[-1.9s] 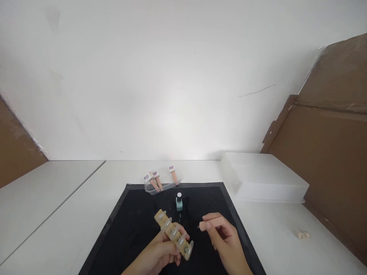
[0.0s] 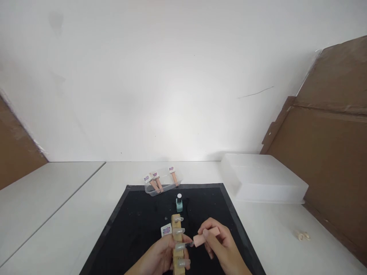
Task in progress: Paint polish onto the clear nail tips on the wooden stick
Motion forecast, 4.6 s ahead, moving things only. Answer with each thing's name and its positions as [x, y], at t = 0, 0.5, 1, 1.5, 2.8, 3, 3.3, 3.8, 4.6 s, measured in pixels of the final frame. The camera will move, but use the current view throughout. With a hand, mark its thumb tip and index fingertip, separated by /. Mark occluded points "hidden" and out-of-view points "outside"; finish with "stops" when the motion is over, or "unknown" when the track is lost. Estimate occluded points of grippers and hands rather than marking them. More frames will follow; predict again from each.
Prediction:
wooden stick with clear nail tips: [178, 247] [181, 251] [181, 253] [180, 253] [180, 253] [177, 248] [176, 245] [177, 246] [169, 237]
pink-handled nail polish brush: [203, 238] [200, 243] [202, 240] [207, 238] [203, 237] [206, 231] [203, 232] [203, 232] [205, 230]
left hand: [180, 240]/[190, 241] [183, 244]/[191, 243] [183, 247]/[191, 246] [182, 248]/[192, 246] [182, 248]/[191, 245] [180, 244]/[187, 241] [179, 235]/[185, 234] [180, 236]/[188, 238] [171, 225]/[179, 229]
right hand: [203, 226]/[199, 236] [201, 236]/[194, 241] [204, 229]/[198, 237] [206, 221]/[204, 235] [201, 222]/[200, 235] [205, 216]/[203, 230] [202, 221]/[198, 231] [203, 222]/[198, 230] [204, 217]/[201, 228]

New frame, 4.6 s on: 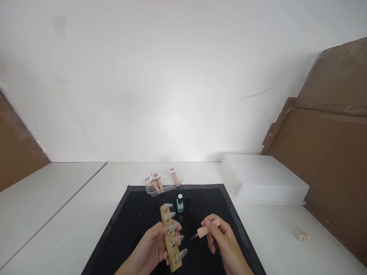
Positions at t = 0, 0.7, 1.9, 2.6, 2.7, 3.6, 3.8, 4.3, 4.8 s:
wooden stick with clear nail tips: [171, 236] [171, 235] [173, 238] [177, 242] [177, 242] stops
pink-handled nail polish brush: [206, 229] [206, 229] [206, 230] [203, 233] [203, 234] [207, 232] [205, 234] [205, 233] [202, 238]
left hand: [172, 224]/[181, 228] [173, 226]/[181, 228] [176, 235]/[181, 230] [184, 242]/[185, 234] [184, 242]/[185, 234] [182, 245]/[185, 238] [181, 247]/[185, 238] [182, 250]/[186, 241] [182, 250]/[187, 240]
right hand: [205, 216]/[202, 228] [205, 217]/[203, 229] [206, 218]/[203, 228] [205, 224]/[199, 232] [206, 226]/[198, 233] [208, 220]/[203, 230] [207, 224]/[199, 232] [203, 221]/[201, 232] [203, 229]/[197, 236]

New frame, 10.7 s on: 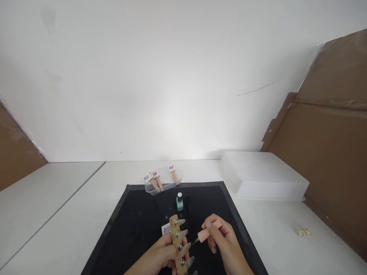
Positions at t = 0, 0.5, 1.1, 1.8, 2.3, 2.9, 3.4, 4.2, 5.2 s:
pink-handled nail polish brush: [207, 232] [207, 232] [201, 239] [202, 238] [207, 232] [207, 232] [205, 234] [206, 233] [204, 239]
right hand: [207, 218]/[204, 232] [207, 217]/[204, 231] [202, 229]/[197, 236] [203, 227]/[197, 237] [206, 218]/[203, 231] [206, 218]/[203, 231] [205, 220]/[201, 232] [205, 218]/[202, 231] [205, 227]/[201, 239]

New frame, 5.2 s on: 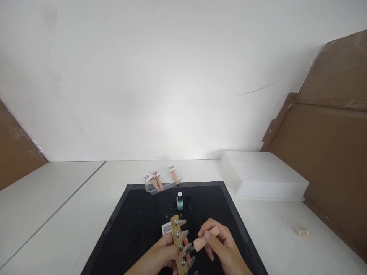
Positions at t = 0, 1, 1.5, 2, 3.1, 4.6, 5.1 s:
right hand: [205, 228]/[200, 240] [206, 228]/[200, 238] [204, 224]/[200, 236] [203, 224]/[199, 235] [203, 229]/[197, 240] [202, 223]/[199, 236] [205, 219]/[201, 232]

